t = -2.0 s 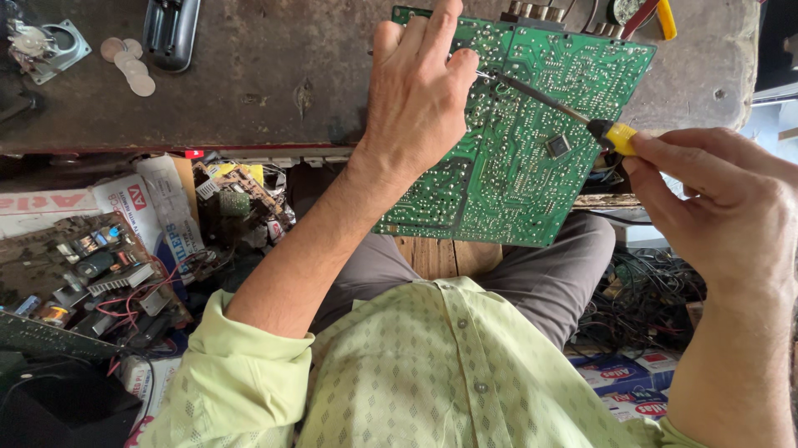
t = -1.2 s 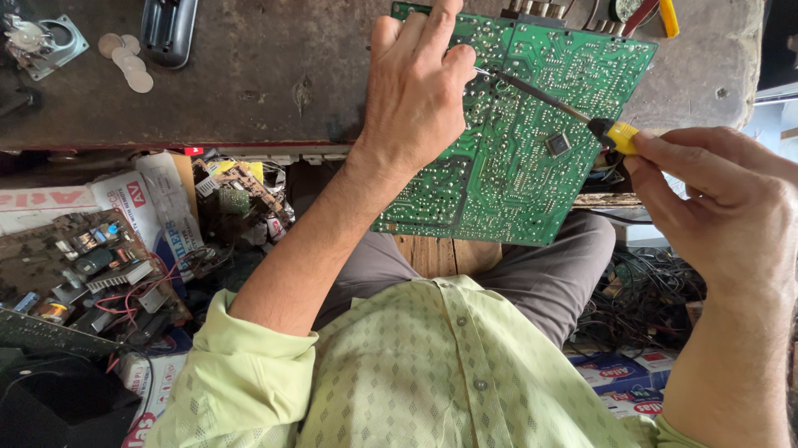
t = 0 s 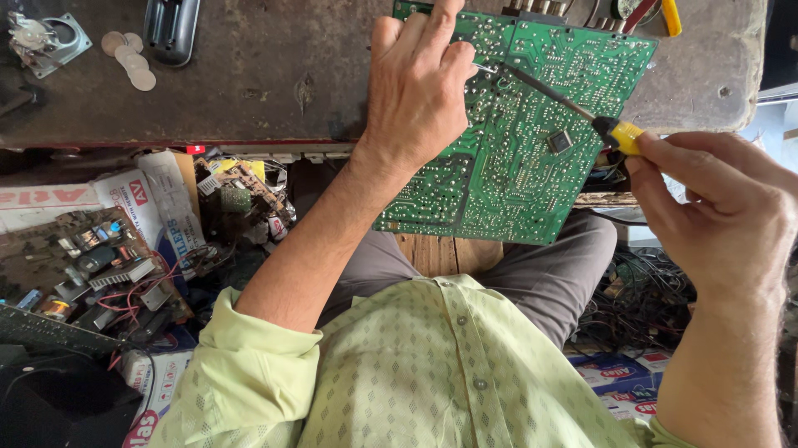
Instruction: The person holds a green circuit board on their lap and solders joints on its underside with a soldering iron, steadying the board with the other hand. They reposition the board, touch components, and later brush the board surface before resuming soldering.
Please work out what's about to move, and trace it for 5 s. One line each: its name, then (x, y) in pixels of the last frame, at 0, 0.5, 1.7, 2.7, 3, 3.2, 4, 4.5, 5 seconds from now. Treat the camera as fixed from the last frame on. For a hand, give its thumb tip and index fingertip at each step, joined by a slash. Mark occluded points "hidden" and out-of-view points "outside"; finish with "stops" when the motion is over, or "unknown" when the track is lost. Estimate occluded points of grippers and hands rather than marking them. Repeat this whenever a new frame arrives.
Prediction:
yellow-handled soldering iron: (618, 133) (614, 134) (610, 143) (590, 151) (597, 147) (596, 151) (592, 149) (597, 152) (621, 158)
metal tweezers: (480, 67) (480, 67) (477, 67) (484, 51) (485, 56) stops
left hand: (467, 64)/(457, 66) (468, 66)/(459, 64) (465, 63)/(457, 62) (480, 50)/(466, 50) (480, 56)/(466, 57) (478, 58)/(463, 62) (474, 51)/(463, 54) stops
right hand: (636, 156)/(646, 131) (635, 158)/(643, 135) (625, 164)/(633, 143) (603, 176)/(609, 158) (612, 175)/(617, 156) (608, 176)/(617, 149) (606, 175)/(615, 149) (614, 178)/(619, 157) (634, 187)/(649, 163)

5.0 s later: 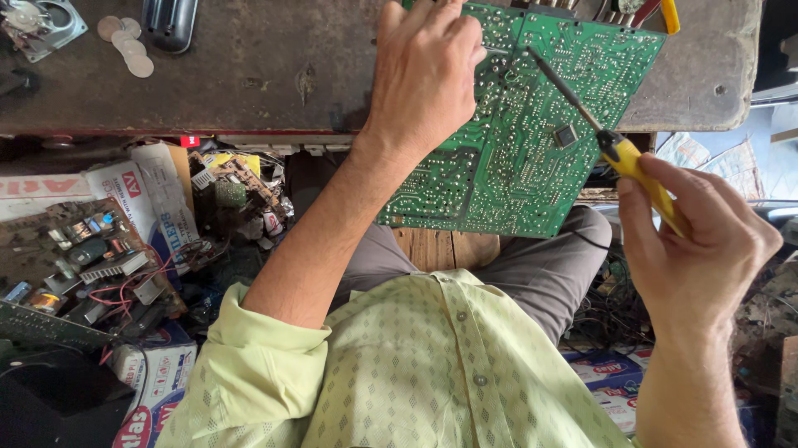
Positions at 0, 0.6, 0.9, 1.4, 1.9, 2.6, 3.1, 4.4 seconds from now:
yellow-handled soldering iron: (620, 152) (599, 154) (592, 155) (752, 136) (689, 53) (667, 145) (604, 147) (603, 152)
metal tweezers: (487, 50) (487, 42) (489, 40) (484, 35) (464, 39) (476, 34) (484, 32) (487, 31)
left hand: (478, 47)/(468, 48) (483, 39)/(471, 42) (486, 38)/(471, 44) (478, 34)/(464, 39) (453, 44)/(443, 44) (471, 38)/(461, 40) (485, 35)/(474, 40) (489, 36)/(476, 40)
right hand: (633, 181)/(647, 157) (609, 177)/(624, 149) (605, 182)/(610, 160) (732, 191)/(742, 170) (703, 63)/(713, 47) (684, 174)/(696, 160) (618, 173)/(629, 145) (612, 177)/(627, 153)

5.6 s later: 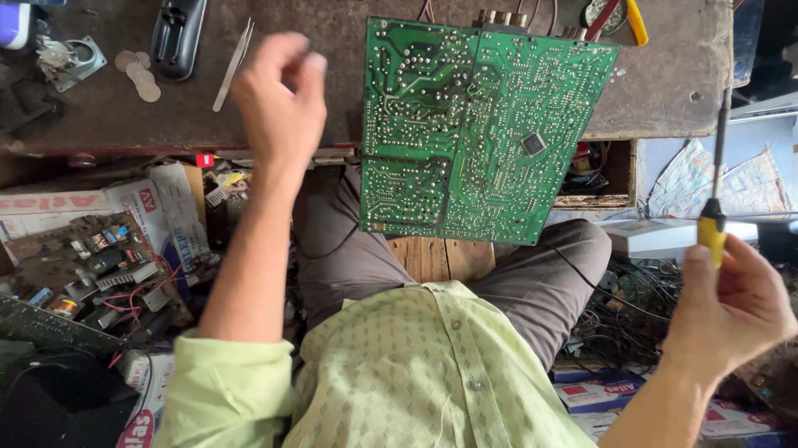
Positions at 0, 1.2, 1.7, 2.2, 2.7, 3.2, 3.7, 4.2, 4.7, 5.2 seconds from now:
green circuit board: (474, 131) (474, 131) (474, 131) (474, 131) (474, 131) (480, 141) (476, 150) stops
metal tweezers: (233, 65) (233, 65) (242, 44) (424, 175) (576, 242) (576, 253) (542, 217) (517, 185) (515, 184) (510, 181)
left hand: (318, 59)/(302, 42) (289, 96)/(286, 126) (272, 53)/(236, 24) (422, 176)/(407, 149) (375, 164)/(368, 149) (360, 144)/(358, 134) (359, 177)/(356, 168) (351, 183)/(350, 175) (355, 186)/(352, 177) (358, 189)/(354, 179)
right hand: (700, 250)/(723, 243) (446, 160)/(441, 149) (561, 212)/(561, 199) (522, 247)/(531, 232) (559, 222)/(562, 214) (561, 239)/(559, 224) (510, 191)/(517, 173) (471, 158)/(478, 140) (469, 154)/(481, 160) (467, 145)/(481, 152)

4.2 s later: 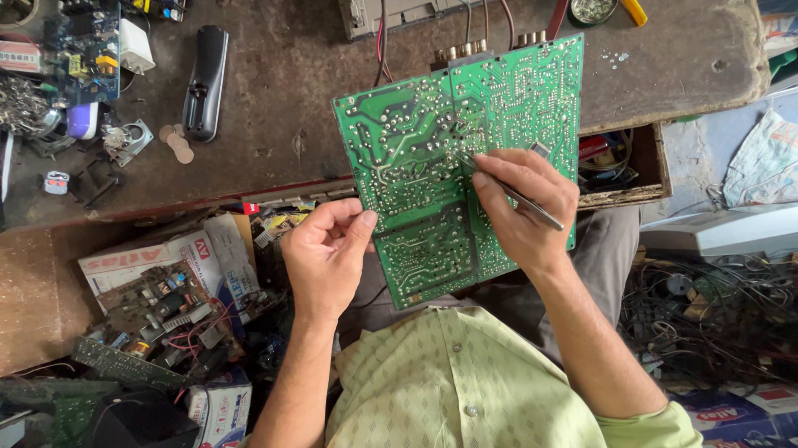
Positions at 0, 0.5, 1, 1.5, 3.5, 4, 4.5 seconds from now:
metal tweezers: (515, 195) (514, 195) (508, 192) (508, 178) hidden (678, 57) (678, 57)
yellow toothbrush: (633, 11) (633, 11) (633, 11) (633, 11) hidden (721, 65) (556, 139)
left hand: (369, 214)/(367, 207) (372, 216)/(369, 208) (374, 218)/(370, 210) (375, 220)/(371, 210) (362, 226)/(357, 217) (368, 220)/(365, 211) (380, 211)/(371, 174)
right hand: (479, 174)/(483, 157) (477, 171)/(487, 175) (474, 162)/(486, 167) (477, 156)/(491, 161) unknown

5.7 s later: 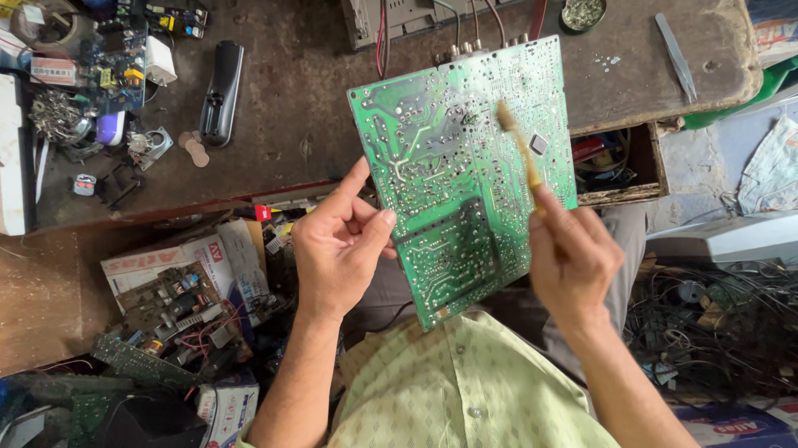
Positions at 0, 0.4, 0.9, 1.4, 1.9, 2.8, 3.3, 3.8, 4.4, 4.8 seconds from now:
green circuit board: (468, 177) (467, 176) (468, 176) (464, 172) (460, 170) (458, 165) (457, 169) (456, 167) (449, 171) (466, 157)
yellow toothbrush: (527, 162) (500, 148) (444, 223) (530, 171) (447, 248) (470, 226) (543, 205) (487, 210) (579, 174) (664, 193)
left hand: (390, 214)/(372, 159) (391, 212)/(372, 158) (391, 212)/(372, 155) (386, 211)/(365, 152) (366, 198)/(349, 144) (359, 194)/(344, 148) (359, 196)/(344, 149) (356, 199)/(341, 152) (349, 197)/(332, 153) (363, 187)/(345, 152)
right hand: (531, 222)/(533, 196) (514, 211)/(515, 181) (486, 252)/(476, 233) (526, 223)/(526, 206) (495, 270)/(487, 263) (510, 245)/(506, 232) (523, 258)/(522, 251) (522, 241)/(516, 240) (575, 222)/(576, 221) (667, 239)/(671, 212)

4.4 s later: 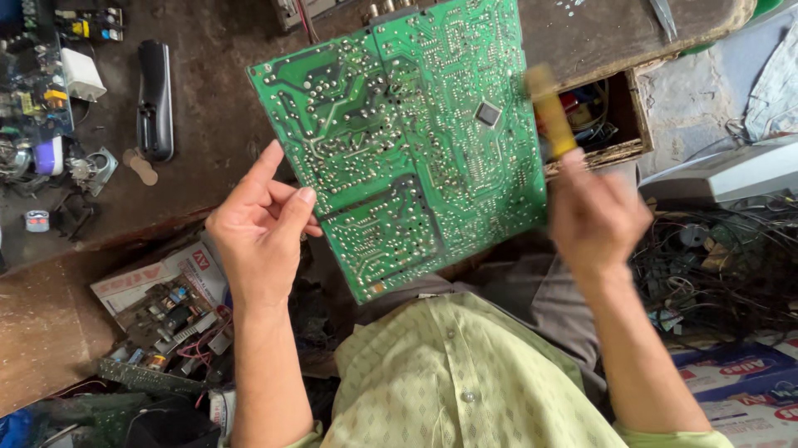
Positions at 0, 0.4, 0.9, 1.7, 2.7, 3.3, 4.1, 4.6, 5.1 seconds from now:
green circuit board: (409, 147) (432, 125) (414, 119) (414, 119) (414, 119) (414, 119) (414, 119) hidden hidden
yellow toothbrush: (556, 128) (652, 138) (385, 201) (282, 110) (277, 131) (277, 131) (277, 131) hidden hidden
silver coin: (148, 177) (148, 177) (148, 177) (148, 177) (169, 162) (387, 158) hidden hidden hidden
left hand: (308, 190)/(282, 144) (329, 172)/(304, 136) (389, 234)/(385, 210) (306, 99)/(301, 128) (177, 141)/(168, 157) (375, 181)/(363, 166) (740, 159)/(752, 119) (656, 101)/(613, 98) (575, 161)/(559, 146)
right hand: (557, 181)/(558, 180) (657, 189)/(661, 158) (431, 238)/(428, 216) (515, 227)/(508, 212) (532, 208)/(526, 192) (449, 129)/(419, 125) outside outside outside

